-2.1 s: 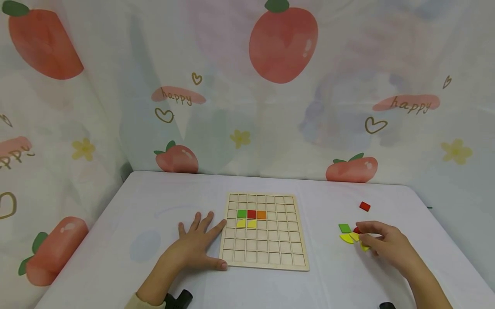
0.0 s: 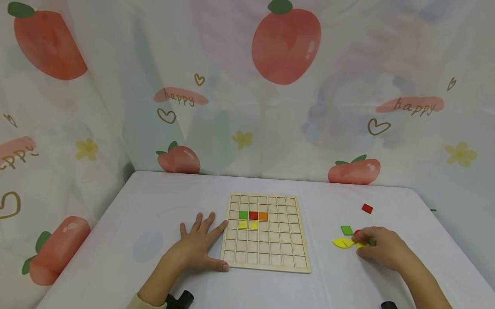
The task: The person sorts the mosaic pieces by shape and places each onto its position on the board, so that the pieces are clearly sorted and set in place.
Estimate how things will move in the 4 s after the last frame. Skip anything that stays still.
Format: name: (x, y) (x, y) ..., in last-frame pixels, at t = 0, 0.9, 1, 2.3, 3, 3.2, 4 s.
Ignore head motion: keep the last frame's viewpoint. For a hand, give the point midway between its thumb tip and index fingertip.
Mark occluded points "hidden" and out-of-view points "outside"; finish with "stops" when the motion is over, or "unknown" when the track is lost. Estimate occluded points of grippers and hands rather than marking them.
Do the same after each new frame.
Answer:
yellow quarter-circle piece: (360, 245) (354, 235) (349, 232) (301, 214) (289, 215) (288, 214) (282, 215)
right hand: (363, 245) (360, 233) (354, 229) (307, 209) (296, 210) (295, 210) (291, 210)

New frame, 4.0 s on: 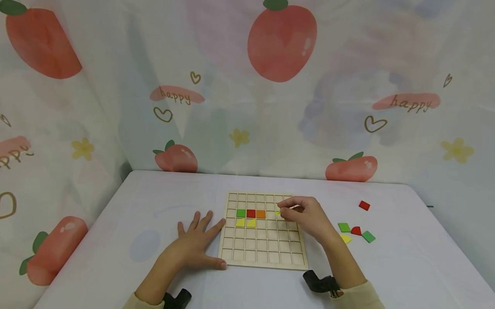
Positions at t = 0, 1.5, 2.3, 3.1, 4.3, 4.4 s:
yellow quarter-circle piece: (279, 213) (267, 214) (261, 221) stops
right hand: (288, 208) (276, 210) (270, 216) stops

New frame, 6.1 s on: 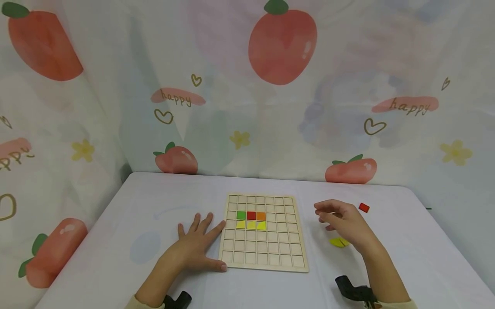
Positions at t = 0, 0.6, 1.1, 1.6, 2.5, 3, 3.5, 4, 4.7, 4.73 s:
green square piece: (344, 229) (344, 229) (344, 229) (344, 229) (343, 228) (343, 227) (338, 226) (323, 218) (302, 211) (301, 211)
right hand: (325, 209) (337, 205) (351, 205) (355, 213) (348, 225) (348, 225) (344, 222) (332, 214) (311, 205) (310, 205)

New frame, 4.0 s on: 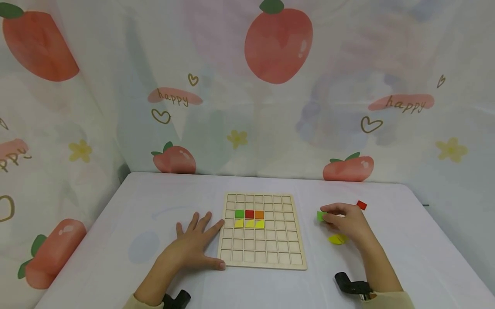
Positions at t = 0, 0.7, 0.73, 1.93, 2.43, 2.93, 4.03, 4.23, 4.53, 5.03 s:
green square piece: (321, 216) (299, 209) (299, 209) (274, 212) (270, 213) stops
right hand: (329, 212) (309, 203) (308, 203) (283, 207) (279, 208) (277, 209) (278, 209) stops

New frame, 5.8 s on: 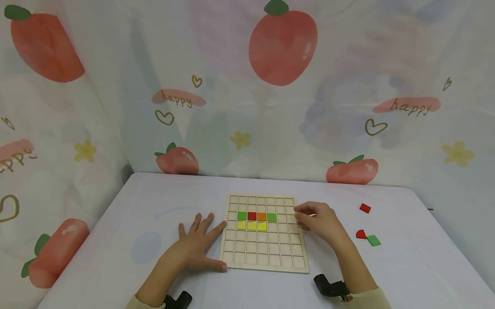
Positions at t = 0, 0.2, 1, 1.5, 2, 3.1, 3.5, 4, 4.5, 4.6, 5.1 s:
yellow quarter-circle piece: (338, 243) (338, 243) (338, 243) (338, 243) (335, 243) (327, 230) (318, 226) (313, 226) (306, 224) (305, 224) (295, 221)
right hand: (303, 211) (308, 212) (326, 218) (337, 222) (340, 235) (334, 230) (323, 222) (319, 222) (313, 218) (312, 217) (303, 214)

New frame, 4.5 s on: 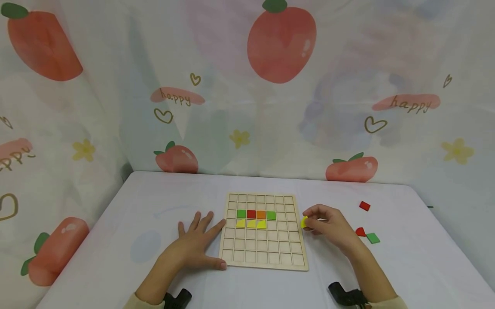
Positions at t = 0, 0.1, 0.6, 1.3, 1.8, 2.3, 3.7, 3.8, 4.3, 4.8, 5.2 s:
yellow quarter-circle piece: (305, 222) (304, 222) (294, 219) (277, 215) (271, 216) (271, 221) (271, 225) stops
right hand: (312, 216) (311, 216) (302, 212) (286, 209) (280, 210) (279, 216) (282, 223) (282, 224) (280, 226) (284, 225) (294, 220)

